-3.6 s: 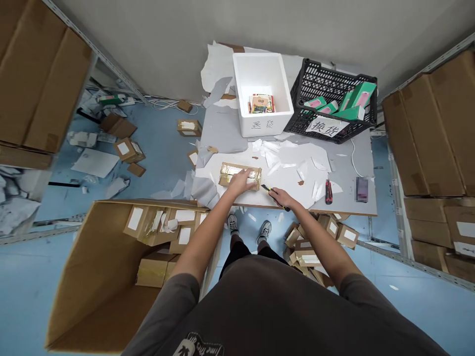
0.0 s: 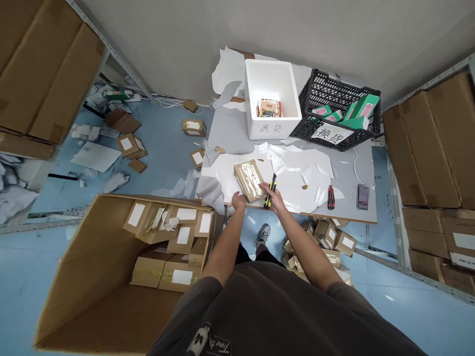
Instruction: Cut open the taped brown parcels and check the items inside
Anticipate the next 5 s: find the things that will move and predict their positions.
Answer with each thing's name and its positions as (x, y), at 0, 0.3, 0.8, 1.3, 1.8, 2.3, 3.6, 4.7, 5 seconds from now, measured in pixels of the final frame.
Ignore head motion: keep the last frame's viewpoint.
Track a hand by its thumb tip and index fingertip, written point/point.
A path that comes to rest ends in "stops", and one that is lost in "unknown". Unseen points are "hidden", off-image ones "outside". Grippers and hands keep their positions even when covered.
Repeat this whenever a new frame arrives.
yellow and black utility knife: (271, 191) (270, 190) (254, 171) (254, 169) (274, 196) (274, 198) (278, 200) (280, 192) (279, 192)
left hand: (246, 192)/(240, 188) (249, 189)/(239, 167) (255, 189)/(244, 167) (255, 188)/(244, 167) (255, 189)/(243, 166) (254, 188)/(242, 167) (255, 196)/(264, 181) (259, 185)/(262, 179) (259, 186)/(261, 180)
right hand: (265, 186)/(262, 184) (263, 184)/(263, 184) (252, 171)/(254, 171) (252, 178)/(255, 171) (265, 199)/(267, 195) (271, 203)/(271, 201) (274, 193)/(274, 199) (275, 194)/(274, 190) (275, 193)/(274, 189)

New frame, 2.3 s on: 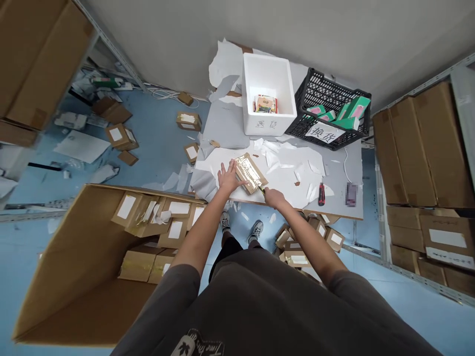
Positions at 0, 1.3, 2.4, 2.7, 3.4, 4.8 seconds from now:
taped brown cardboard parcel: (249, 173) (244, 174) (242, 177) (243, 179) stops
yellow and black utility knife: (267, 193) (271, 194) (273, 187) (272, 187) (272, 187) (277, 185)
left hand: (248, 182)/(237, 161) (249, 190)/(258, 176) (253, 180)/(256, 174) stops
right hand: (264, 197)/(265, 195) (268, 188)/(267, 194) (269, 189)/(268, 185) (269, 188)/(268, 184) (267, 187)/(265, 183) (273, 183)/(273, 182)

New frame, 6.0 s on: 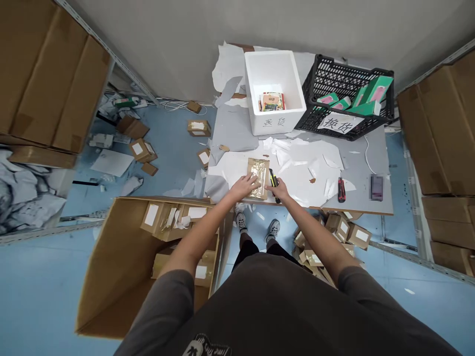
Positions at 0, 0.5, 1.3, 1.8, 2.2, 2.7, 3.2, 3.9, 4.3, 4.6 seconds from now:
yellow and black utility knife: (274, 184) (275, 159) (287, 180) (287, 184) (286, 185) (291, 191) (290, 183) (287, 181) (284, 183) (281, 183)
left hand: (250, 188)/(260, 186) (263, 185)/(266, 176) (265, 188)/(267, 177) (265, 188)/(269, 177) (266, 187)/(270, 175) (267, 178)/(271, 170) (267, 174)/(270, 169) stops
right hand: (263, 186)/(273, 182) (267, 160)/(274, 158) (279, 181)/(282, 181) (279, 180)/(281, 186) (280, 184)/(283, 189) (288, 186)/(288, 194) (284, 184)/(284, 181) (281, 182)/(282, 179) (278, 182)/(279, 179) (276, 182)/(278, 181)

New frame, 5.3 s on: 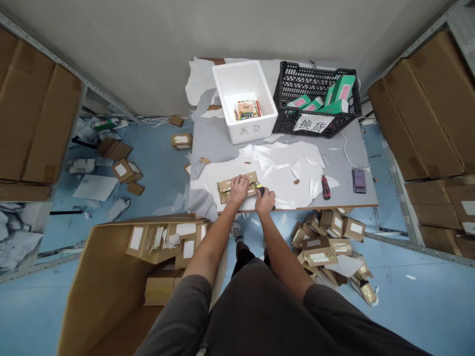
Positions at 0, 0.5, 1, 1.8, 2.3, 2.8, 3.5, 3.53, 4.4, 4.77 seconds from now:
taped brown cardboard parcel: (238, 188) (236, 186) (236, 186) (236, 191) (234, 192) (235, 197) (235, 196) (235, 196) (224, 190) (223, 187)
yellow and black utility knife: (262, 192) (292, 188) (281, 188) stops
green and pink product box: hidden hidden hidden hidden (237, 196) (237, 196) (240, 195) (239, 195) (247, 178) (272, 180)
left hand: (248, 182)/(250, 179) (245, 179)/(246, 176) (245, 179)/(246, 175) (227, 174)/(228, 171) (233, 201)/(232, 191) (235, 216)/(229, 187) (237, 216)/(227, 188) (237, 216)/(227, 188) (232, 209)/(214, 184) (270, 200)/(259, 169)
right hand: (262, 189)/(265, 188) (289, 187)/(291, 187) (289, 180)/(286, 183) (250, 190)/(247, 182) (246, 192)/(251, 194) (249, 199)/(243, 195) (245, 190)/(239, 186) (245, 191)/(239, 187) (263, 186)/(254, 158) (279, 183)/(270, 152)

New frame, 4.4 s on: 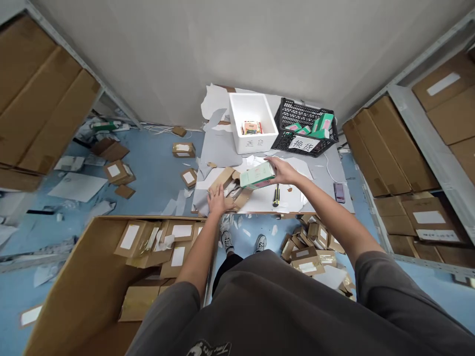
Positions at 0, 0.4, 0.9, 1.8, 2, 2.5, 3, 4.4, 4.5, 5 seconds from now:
green and pink product box: (257, 175) (277, 178) (285, 187) (264, 191) stops
left hand: (236, 207)/(222, 184) (273, 194)/(265, 171) (285, 200)/(275, 182) unknown
right hand: (269, 182)/(263, 160) (282, 180)/(276, 156) (287, 186)/(284, 168) (261, 195)/(268, 191) (262, 198)/(266, 188) (266, 200)/(264, 190) (270, 198)/(263, 185) unknown

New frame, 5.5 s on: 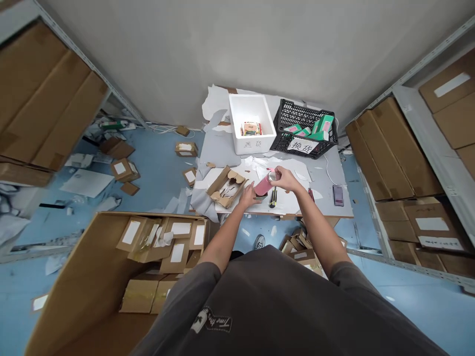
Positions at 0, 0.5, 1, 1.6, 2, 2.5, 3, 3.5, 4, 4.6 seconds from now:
green and pink product box: (258, 195) (266, 208) stops
pink tumbler with steel lid: (266, 184) (276, 186) (279, 180) (283, 176) (279, 174) (279, 175) (281, 179) (283, 179) (282, 181) (279, 182)
left hand: (263, 202)/(256, 183) (270, 207)/(273, 180) (279, 209)/(272, 167) (279, 206)/(272, 162) (282, 204)/(269, 161) (282, 206)/(269, 160) (283, 208)/(271, 162) (285, 208)/(273, 161) (285, 211)/(270, 162) (285, 213)/(266, 162)
right hand: (271, 184)/(274, 177) (292, 178)/(276, 166) (294, 183)/(283, 157) (289, 197)/(279, 163) (282, 194)/(280, 162) (281, 195)/(282, 159) (284, 199)/(281, 162) (285, 200)/(288, 158) (282, 199)/(289, 160) (278, 205)/(280, 163)

